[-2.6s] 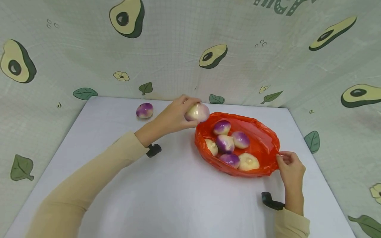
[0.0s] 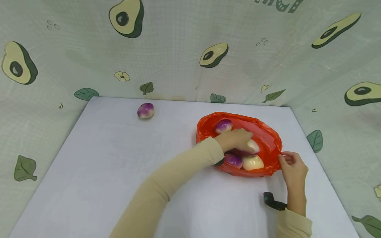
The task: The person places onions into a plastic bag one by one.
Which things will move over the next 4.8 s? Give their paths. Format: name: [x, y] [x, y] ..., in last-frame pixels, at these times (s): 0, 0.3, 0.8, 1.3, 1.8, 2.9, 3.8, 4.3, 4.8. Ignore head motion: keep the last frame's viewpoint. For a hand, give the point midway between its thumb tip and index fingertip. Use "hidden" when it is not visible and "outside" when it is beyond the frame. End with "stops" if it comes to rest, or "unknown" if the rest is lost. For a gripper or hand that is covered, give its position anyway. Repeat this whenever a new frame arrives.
left hand: [257, 148] [255, 149] [252, 146] [250, 139] [240, 124] [184, 104] [149, 103] [147, 107] [148, 109]

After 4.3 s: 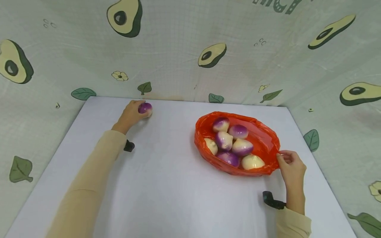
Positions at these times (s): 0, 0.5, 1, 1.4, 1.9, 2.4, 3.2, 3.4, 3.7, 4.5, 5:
purple and white onion: [145, 110] [146, 110] [146, 111] [146, 112] [149, 113] [156, 108] [191, 109] [203, 116] [216, 122] [244, 132] [256, 137]
left hand: [146, 107] [146, 108] [147, 109] [146, 111] [150, 112] [157, 107] [196, 110] [208, 115] [222, 121] [253, 132] [266, 137]

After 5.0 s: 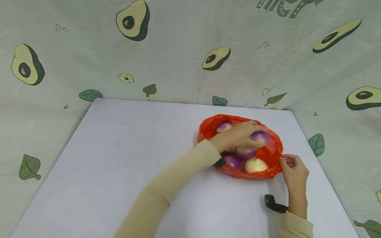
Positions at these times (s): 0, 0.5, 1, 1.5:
purple and white onion: [260, 139] [265, 141] [267, 149] [264, 152]
left hand: [269, 140] [274, 141] [276, 151] [270, 149]

